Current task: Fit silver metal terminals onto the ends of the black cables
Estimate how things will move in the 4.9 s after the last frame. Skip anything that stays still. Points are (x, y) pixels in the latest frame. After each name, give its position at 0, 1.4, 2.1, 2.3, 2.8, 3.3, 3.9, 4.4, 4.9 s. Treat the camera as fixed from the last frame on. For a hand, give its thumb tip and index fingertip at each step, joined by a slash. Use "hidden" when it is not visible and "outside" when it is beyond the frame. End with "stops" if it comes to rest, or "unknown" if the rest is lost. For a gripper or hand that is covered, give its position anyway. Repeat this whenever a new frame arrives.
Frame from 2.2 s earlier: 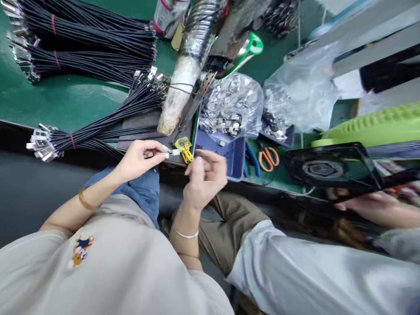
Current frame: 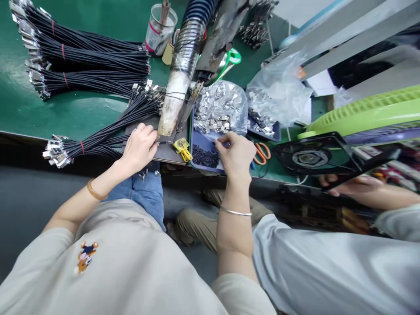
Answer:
black cable: hidden (155, 154) (158, 153) (158, 153) (157, 148) (157, 145) (158, 151) stops
silver metal terminal: (217, 142) (173, 154) (184, 152) (176, 155) (177, 146) (180, 140) (178, 148) (177, 145) (178, 148)
left hand: (155, 141)/(155, 144) (175, 162)/(169, 165) (174, 158)/(172, 161) (172, 157)/(170, 159) (173, 148)/(171, 152) (174, 146)/(173, 150) (173, 152)/(172, 156) (172, 147)/(172, 150) (173, 151)/(172, 155)
right hand: (216, 142)/(219, 144) (174, 160)/(171, 160) (185, 158)/(184, 159) (176, 159)/(177, 159) (177, 154)/(176, 159) (177, 151)/(176, 155) (180, 152)/(179, 154) (178, 150)/(177, 154) (178, 154)/(177, 157)

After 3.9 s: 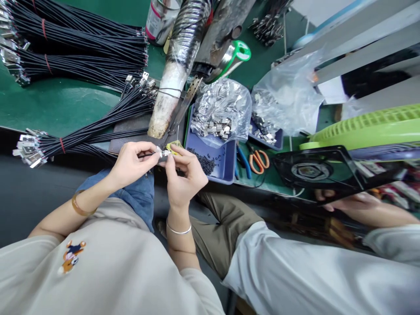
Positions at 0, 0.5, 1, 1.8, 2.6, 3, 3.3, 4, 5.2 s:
black cable: (146, 154) (146, 150) (148, 153) (147, 151) (144, 164) (140, 160) (139, 163) (138, 160) (144, 161)
silver metal terminal: (166, 153) (165, 150) (166, 154) (163, 151) (168, 163) (159, 164) (164, 161) stops
left hand: (161, 157)/(161, 160) (161, 151)/(161, 154) (162, 156)/(161, 160) (161, 154)/(162, 154) (152, 164)/(156, 170) (160, 168)/(149, 170) (150, 168)/(150, 169) (154, 169)/(154, 170) (157, 164)/(152, 165)
right hand: (169, 157)/(168, 159) (167, 155)/(165, 159) (167, 160)/(165, 163) (164, 156)/(161, 161) (174, 155)/(178, 161) (163, 165)/(161, 170) (177, 167)/(176, 167) (202, 152)/(203, 158) (167, 159)/(162, 167)

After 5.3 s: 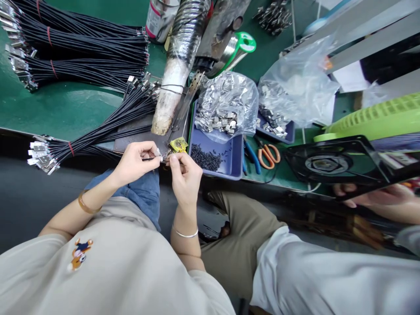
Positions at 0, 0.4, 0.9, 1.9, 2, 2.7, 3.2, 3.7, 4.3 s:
black cable: (148, 158) (148, 159) (146, 154) (150, 148) (151, 149) (149, 157) (142, 166) hidden hidden
silver metal terminal: (166, 159) (166, 159) (168, 156) (167, 148) (167, 151) (168, 157) hidden hidden hidden
thin metal pick: hidden hidden hidden hidden hidden (205, 160) (222, 135) hidden hidden
left hand: (161, 161)/(156, 162) (161, 162)/(155, 164) (165, 156)/(163, 158) (164, 148)/(164, 154) (164, 150)/(162, 156) (162, 158)/(162, 164) (155, 167)/(157, 167) (111, 124)/(107, 120) (117, 121)/(115, 115)
right hand: (172, 155)/(168, 165) (168, 156)/(166, 167) (182, 157)/(184, 159) (171, 151)/(172, 156) (171, 153)/(174, 159) (198, 171)/(198, 167) (210, 152)/(214, 157) (212, 126)/(217, 127) (227, 135)/(230, 140)

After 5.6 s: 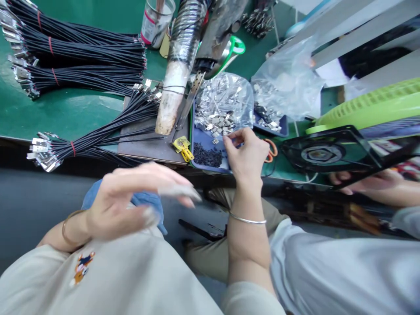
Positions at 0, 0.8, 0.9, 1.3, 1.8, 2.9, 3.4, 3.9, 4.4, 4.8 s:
black cable: hidden (154, 164) (152, 160) (150, 151) (156, 158) (157, 154) (158, 156) (158, 154) (158, 150) (158, 148)
silver metal terminal: hidden hidden (220, 143) (229, 147) (174, 158) (177, 155) (178, 152) (182, 152) (176, 146) (177, 143)
left hand: (163, 189)/(169, 185) (164, 169)/(169, 170) (165, 166)/(168, 167) (170, 162)/(164, 159) (173, 161)/(168, 170) (172, 158)/(172, 163) (172, 158)/(170, 164) (170, 158)/(168, 163) (170, 149)/(170, 155) (170, 148)/(171, 152)
right hand: (224, 138)/(227, 141) (216, 143)/(212, 147) (218, 142)/(215, 146) (227, 141)/(236, 148) (175, 160)/(172, 161) (180, 164)/(181, 163) (187, 160)/(186, 161) (184, 160)/(185, 162) (178, 155)/(178, 159) (177, 153)/(176, 157)

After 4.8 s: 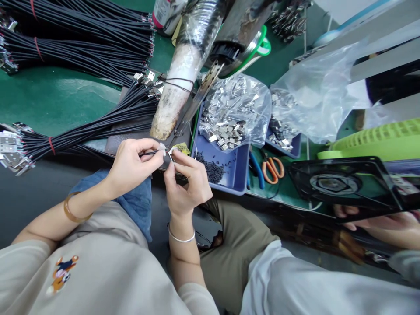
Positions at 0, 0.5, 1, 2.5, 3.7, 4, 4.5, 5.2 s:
black cable: (149, 153) (148, 154) (149, 152) (146, 154) (147, 157) (149, 155) (148, 155) (141, 163)
silver metal terminal: (171, 151) (169, 152) (170, 151) (169, 154) (168, 157) (167, 156) (165, 157) (167, 172)
left hand: (162, 155)/(163, 159) (162, 156)/(161, 162) (162, 155)/(162, 161) (161, 155)/(162, 161) (162, 161)/(165, 161) (162, 159)/(164, 160) (163, 157)/(163, 159) (152, 165)/(153, 171)
right hand: (169, 163)/(168, 167) (169, 164)/(167, 171) (169, 162)/(167, 166) (171, 161)/(171, 165) (172, 163)/(172, 168) (171, 160)/(167, 167) (169, 160)/(166, 167) (172, 176)/(174, 178)

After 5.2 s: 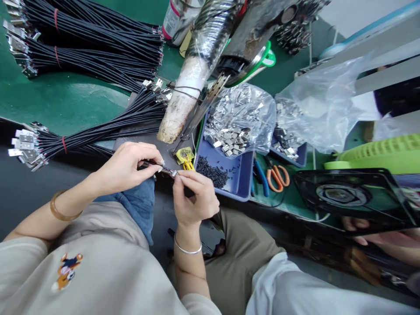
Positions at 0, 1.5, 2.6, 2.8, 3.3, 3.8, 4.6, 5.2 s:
black cable: (148, 164) (152, 172) (151, 162) (152, 162) (150, 164) (150, 160) (155, 154) (152, 170)
silver metal terminal: (173, 173) (168, 182) (172, 157) (172, 157) (172, 166) (174, 165) (175, 157) (171, 176)
left hand: (159, 166)/(159, 173) (162, 179)/(156, 187) (163, 166)/(158, 168) (163, 167)/(158, 168) (163, 169)/(160, 173) (166, 163)/(167, 168) (166, 154)/(169, 161) (162, 174)/(162, 180)
right hand: (178, 178)/(179, 180) (218, 159)/(221, 163) (184, 167)/(182, 167) (176, 166)/(176, 165) (179, 164)/(178, 160) (210, 178)/(212, 169) (180, 162)/(182, 167) (202, 178)/(205, 181)

